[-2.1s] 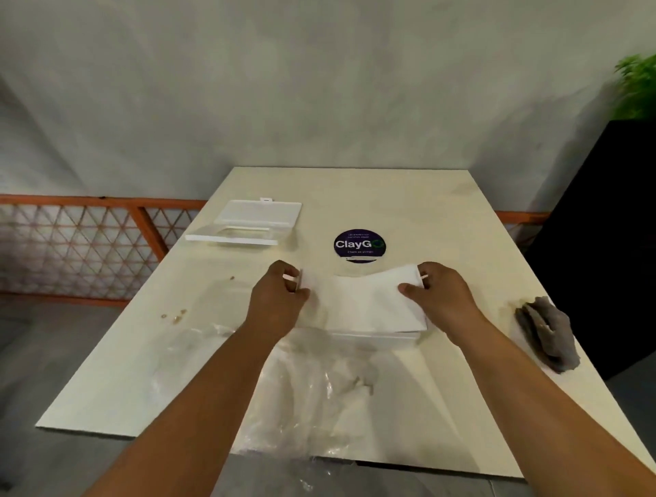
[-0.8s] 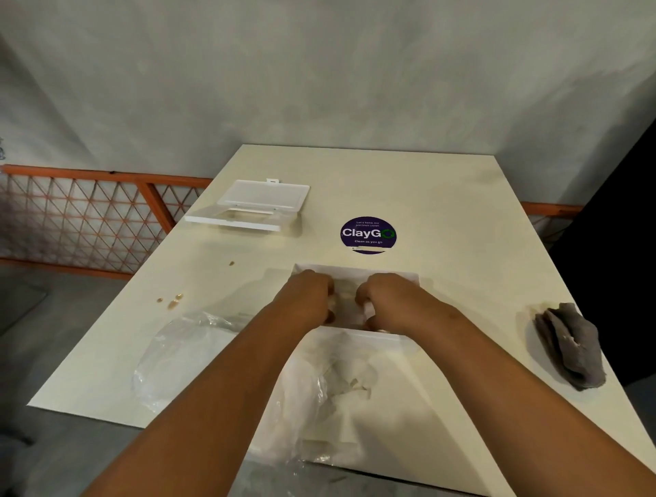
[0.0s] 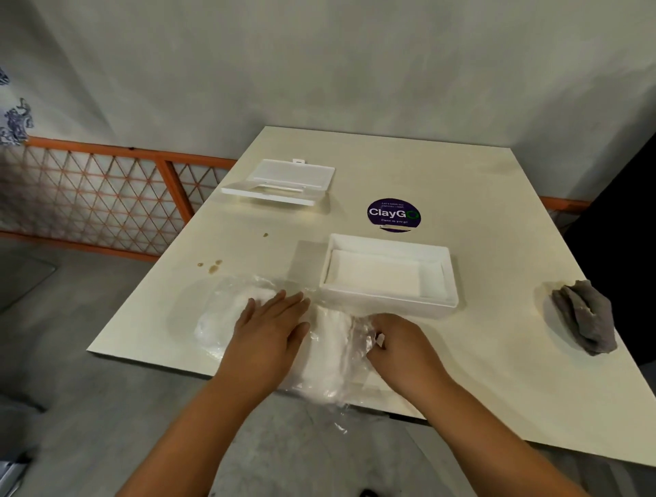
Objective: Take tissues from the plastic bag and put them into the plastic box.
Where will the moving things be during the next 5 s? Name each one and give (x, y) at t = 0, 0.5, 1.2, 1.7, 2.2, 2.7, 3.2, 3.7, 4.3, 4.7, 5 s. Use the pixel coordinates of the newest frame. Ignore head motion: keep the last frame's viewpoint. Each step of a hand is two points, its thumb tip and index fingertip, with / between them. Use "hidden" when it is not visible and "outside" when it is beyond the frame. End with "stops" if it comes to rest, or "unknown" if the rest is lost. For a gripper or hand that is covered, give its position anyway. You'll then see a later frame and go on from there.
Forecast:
white folded tissue: hidden hidden (336, 334) (381, 332) (508, 302) (418, 264) (395, 272) (393, 279) (377, 274) stops
left hand: (305, 322)/(309, 300) (300, 325)/(305, 305) (300, 318)/(303, 294) (325, 309)/(326, 286) (413, 279)/(407, 271) (365, 242)/(354, 227) (349, 254)/(344, 231) (366, 276)/(366, 254) (346, 276)/(354, 272) (307, 322)/(311, 305) (305, 328)/(309, 311)
right hand: (364, 336)/(368, 349) (340, 322)/(341, 330) (372, 310)/(369, 309) (415, 340)/(411, 331) (593, 314)/(571, 297) (476, 261)/(479, 262) (434, 265)/(437, 245) (431, 289)/(424, 263) (407, 305)/(415, 309) (357, 332)/(363, 345) (343, 326)/(338, 323)

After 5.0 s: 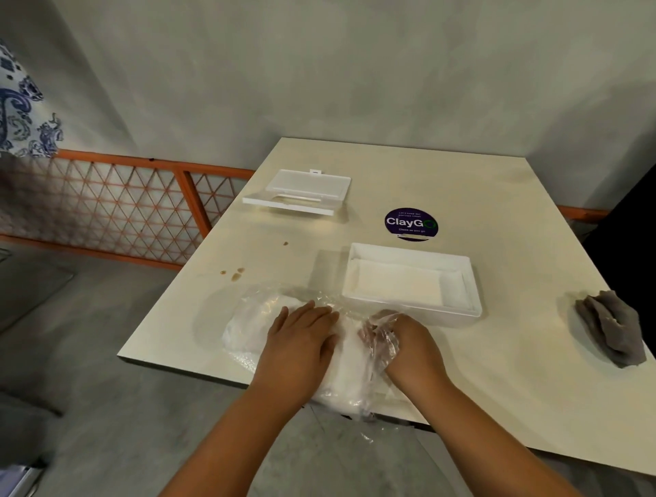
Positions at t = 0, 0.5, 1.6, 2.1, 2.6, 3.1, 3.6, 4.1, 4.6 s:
white folded tissue: hidden hidden (384, 352) (379, 350) (408, 359) (470, 381) (530, 312) (430, 256) (415, 280)
left hand: (330, 336)/(333, 319) (331, 328)/(336, 306) (338, 338)/(340, 314) (361, 365)/(373, 356) (412, 367)/(431, 393) (496, 398)/(494, 394) (470, 285)/(475, 282) (388, 243)/(384, 238) (373, 266)/(367, 233)
right hand: (368, 334)/(362, 331) (367, 329)/(366, 330) (409, 356)/(435, 322) (418, 406)/(405, 382) (454, 398)/(440, 385) (540, 385)/(493, 386) (586, 319)/(579, 293) (485, 257)/(477, 256) (455, 276)/(469, 245)

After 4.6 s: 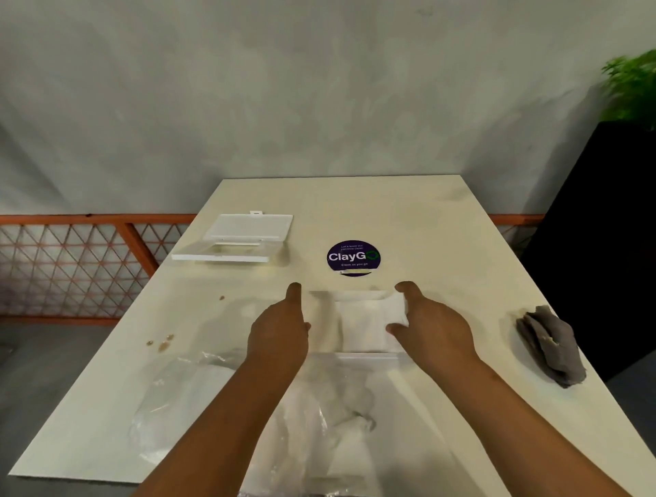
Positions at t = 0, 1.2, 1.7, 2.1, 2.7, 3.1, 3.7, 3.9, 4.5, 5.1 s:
white folded tissue: (354, 323) (330, 333) (330, 333) (330, 333) (330, 333) (330, 333) (330, 333) (330, 333) hidden hidden
white folded tissue: hidden hidden hidden hidden (267, 425) (287, 416) (391, 429) (444, 407) (365, 317) (354, 322)
left hand: (306, 316)/(297, 282) (307, 324)/(310, 316) (260, 414)/(262, 382) (265, 414)/(264, 400) (248, 407)/(253, 390) (253, 406)/(256, 373) (304, 393)/(312, 367) (344, 377)/(342, 348) (305, 303)/(292, 286) (306, 316)/(303, 290)
right hand: (389, 317)/(400, 281) (355, 334)/(358, 336) (302, 398)/(320, 421) (304, 399)/(307, 403) (313, 407)/(310, 406) (332, 406)/(330, 396) (449, 397)/(440, 393) (516, 371)/(501, 373) (422, 305)/(427, 308) (390, 318)/(387, 278)

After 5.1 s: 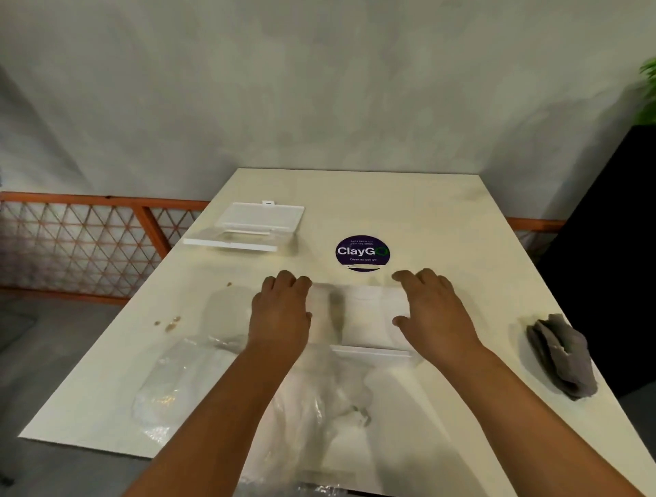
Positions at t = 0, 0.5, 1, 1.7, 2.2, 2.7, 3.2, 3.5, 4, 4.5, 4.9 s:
white folded tissue: (358, 316) (352, 322) (305, 341) (305, 341) (305, 341) (305, 341) (305, 341) (305, 341) hidden hidden hidden
white folded tissue: hidden hidden hidden hidden (289, 406) (315, 401) (418, 397) (432, 336) (358, 307) (350, 320) (356, 321)
left hand: (311, 307)/(309, 281) (333, 323)/(333, 300) (265, 362)/(275, 351) (257, 396)/(263, 362) (258, 393)/(262, 361) (272, 392)/(277, 355) (272, 380)/(280, 354) (328, 329)/(337, 328) (303, 304)/(295, 287) (301, 311)/(302, 291) (333, 319)/(331, 291)
right hand: (395, 315)/(394, 274) (376, 335)/(366, 310) (328, 395)/(330, 407) (297, 388)/(300, 392) (314, 383)/(321, 384) (346, 394)/(348, 382) (481, 370)/(475, 364) (511, 318)/(500, 312) (408, 293)/(415, 298) (393, 306)/(397, 294) (377, 321)/(373, 293)

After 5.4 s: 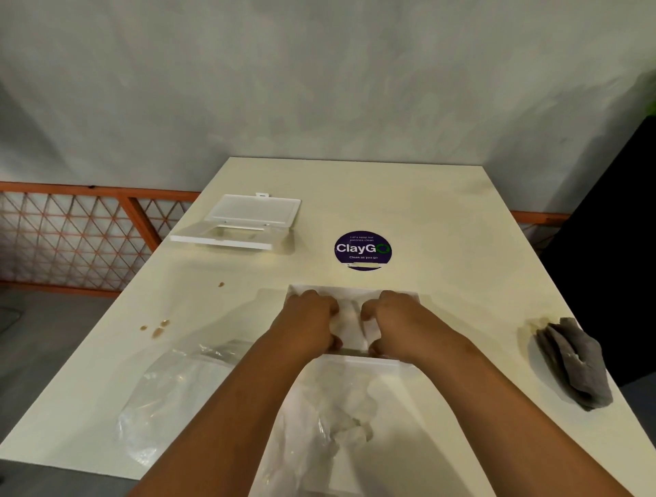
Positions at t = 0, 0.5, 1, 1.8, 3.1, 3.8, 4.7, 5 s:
white folded tissue: (352, 328) (309, 353) (309, 353) (309, 353) (309, 353) (309, 353) hidden hidden
white folded tissue: hidden hidden hidden (275, 428) (358, 408) (446, 337) (360, 323) (365, 325)
left hand: (341, 341)/(339, 306) (262, 374)/(269, 359) (257, 404)/(257, 385) (237, 398)/(239, 399) (251, 398)/(249, 397) (349, 322)/(352, 323) (292, 314)/(291, 308) (307, 314)/(311, 287)
right hand: (370, 343)/(361, 314) (334, 412)/(341, 423) (311, 408)/(310, 418) (311, 395)/(315, 398) (418, 391)/(413, 385) (537, 320)/(520, 326) (403, 315)/(411, 304) (408, 314)/(400, 274)

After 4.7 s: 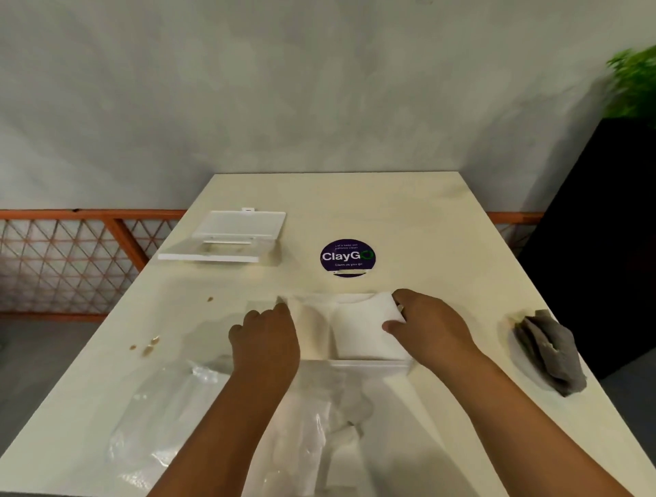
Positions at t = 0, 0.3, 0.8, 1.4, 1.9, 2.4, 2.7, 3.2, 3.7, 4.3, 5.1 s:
white folded tissue: (346, 328) (351, 329) (351, 333) (327, 334) (327, 334) (327, 334) (327, 334) (327, 334) (327, 334) hidden hidden
white folded tissue: hidden hidden hidden hidden hidden (264, 436) (285, 431) (332, 427) (420, 411) (347, 307) (343, 329)
left hand: (280, 323)/(279, 317) (294, 322)/(297, 296) (327, 332)/(324, 304) (313, 317)/(316, 304) (229, 408)/(246, 392) (222, 427)/(238, 399) (226, 423)/(236, 392) (236, 415)/(246, 378) (301, 383)/(306, 357) (282, 299)/(284, 299) (310, 328)/(303, 287)
right hand: (386, 317)/(394, 305) (391, 316)/(382, 278) (391, 330)/(382, 313) (359, 328)/(354, 317) (309, 406)/(320, 406) (303, 411)/(306, 415) (306, 404)/(311, 389) (370, 399)/(375, 392) (476, 381)/(475, 378) (415, 302)/(413, 299) (385, 326)/(364, 299)

